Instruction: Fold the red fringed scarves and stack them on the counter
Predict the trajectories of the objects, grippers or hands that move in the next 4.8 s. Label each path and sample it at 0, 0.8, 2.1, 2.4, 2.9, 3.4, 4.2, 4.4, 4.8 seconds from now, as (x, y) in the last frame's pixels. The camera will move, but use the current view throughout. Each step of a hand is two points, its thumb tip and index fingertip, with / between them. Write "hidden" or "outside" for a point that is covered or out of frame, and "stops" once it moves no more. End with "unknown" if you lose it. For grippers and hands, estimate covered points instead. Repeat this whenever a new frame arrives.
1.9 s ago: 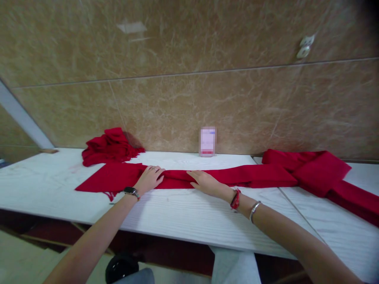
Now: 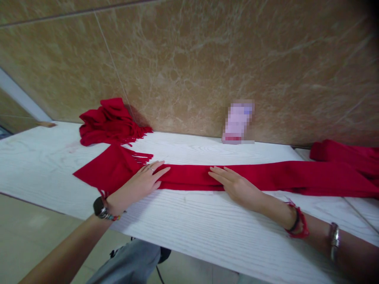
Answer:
red fringed scarf: (197, 177) (197, 174) (197, 176) (197, 177) (202, 175) (204, 173) (199, 169) (201, 170) (202, 171)
left hand: (159, 179)/(168, 168) (152, 174)/(172, 165) (159, 179)/(178, 173) (165, 191)/(178, 181) (194, 183)/(199, 171) (199, 181)/(200, 167) (252, 187)/(249, 170) (252, 191)/(255, 178) (249, 188)/(252, 176)
right hand: (224, 182)/(208, 175) (224, 178)/(209, 170) (223, 186)/(208, 183) (222, 189)/(207, 185) (221, 192)/(210, 176) (214, 186)/(209, 170) (274, 185)/(260, 172) (274, 186)/(260, 174) (276, 191)/(261, 178)

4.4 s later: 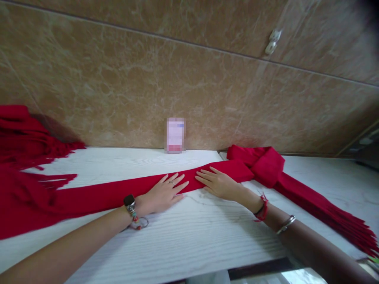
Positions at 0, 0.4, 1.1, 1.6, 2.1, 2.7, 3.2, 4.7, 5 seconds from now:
left hand: (186, 197)/(190, 184) (183, 194)/(187, 183) (182, 194)/(186, 183) (182, 194)/(184, 181) (182, 195)/(190, 186) (181, 194)/(190, 185) (179, 197)/(184, 183) (131, 190)/(140, 194) (121, 205)/(151, 194)
right hand: (203, 188)/(194, 180) (203, 192)/(194, 183) (204, 188)/(197, 177) (212, 175)/(207, 167) (211, 175)/(204, 165) (230, 165)/(227, 156) (206, 182)/(199, 173) (170, 188)/(154, 186) (171, 194)/(153, 195)

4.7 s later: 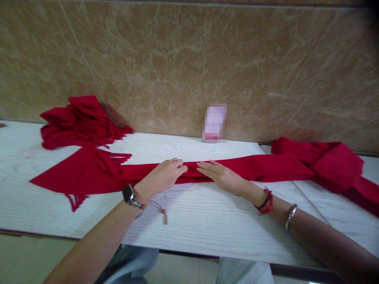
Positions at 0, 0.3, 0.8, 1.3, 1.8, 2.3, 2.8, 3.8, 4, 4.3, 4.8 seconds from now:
red fringed scarf: (188, 172) (189, 171) (190, 172) (189, 173) (188, 174) (190, 173) (187, 172) (182, 175) (182, 173) (176, 175) (177, 173)
left hand: (177, 171)/(183, 175) (168, 182)/(191, 176) (185, 178)/(191, 171) (183, 179)/(186, 167) (185, 181)/(185, 166) (183, 181)/(185, 166) (182, 179)/(183, 165) (179, 172)/(175, 159) (180, 175)/(176, 162) (147, 165)/(150, 155) (75, 166)/(73, 164)
right hand: (211, 174)/(195, 170) (211, 179)/(195, 178) (208, 184)/(195, 176) (206, 190)/(193, 179) (196, 176)/(189, 162) (221, 173)/(213, 163) (272, 165)/(262, 163) (189, 178)/(182, 165) (188, 180)/(183, 167) (184, 179)/(178, 167) (122, 186)/(119, 176)

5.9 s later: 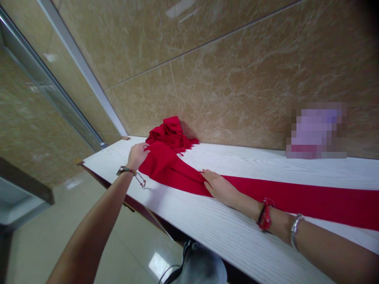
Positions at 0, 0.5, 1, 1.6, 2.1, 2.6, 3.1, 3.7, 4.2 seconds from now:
red fringed scarf: (249, 188) (250, 188) (247, 187) (246, 185) (236, 185) (248, 188) (252, 188) (251, 180) (256, 185)
left hand: (149, 151)/(149, 147) (164, 165)/(162, 157) (168, 165)/(178, 164) (161, 169)/(167, 163) (189, 178)/(201, 172) (227, 188)/(238, 180) (225, 192)/(239, 182) (271, 196)/(269, 180) (249, 192)/(250, 180)
right hand: (206, 182)/(199, 174) (205, 186)/(199, 175) (208, 185)/(198, 175) (226, 190)/(212, 182) (256, 195)/(237, 185) (284, 205)/(264, 191) (303, 203)/(277, 191) (314, 210)/(290, 183) (375, 203)/(350, 185)

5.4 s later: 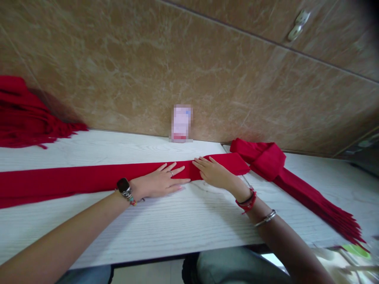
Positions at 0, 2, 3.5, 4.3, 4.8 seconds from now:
left hand: (182, 189)/(190, 180) (126, 184)/(135, 185) (139, 183)/(141, 167) (142, 173)/(146, 160) (147, 171)/(153, 165)
right hand: (201, 173)/(192, 165) (169, 182)/(162, 180) (186, 175)/(181, 167) (187, 168)/(184, 157) unknown

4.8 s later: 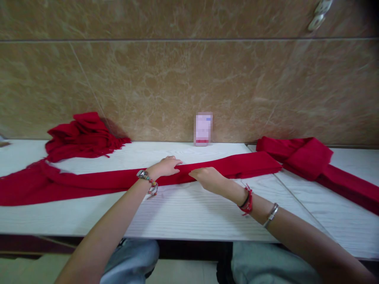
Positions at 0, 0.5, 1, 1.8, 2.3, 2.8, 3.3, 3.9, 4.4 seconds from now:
red fringed scarf: (176, 175) (177, 175) (179, 173) (212, 160) (194, 162) (189, 165) (190, 166) (189, 168) (184, 169)
left hand: (178, 171)/(182, 166) (183, 168)/(183, 167) (192, 166)/(188, 168) (257, 123)/(260, 115) (247, 162)/(242, 150) (222, 157)/(231, 149) (225, 165)/(239, 159) (245, 161)/(246, 155) (251, 163)/(249, 154)

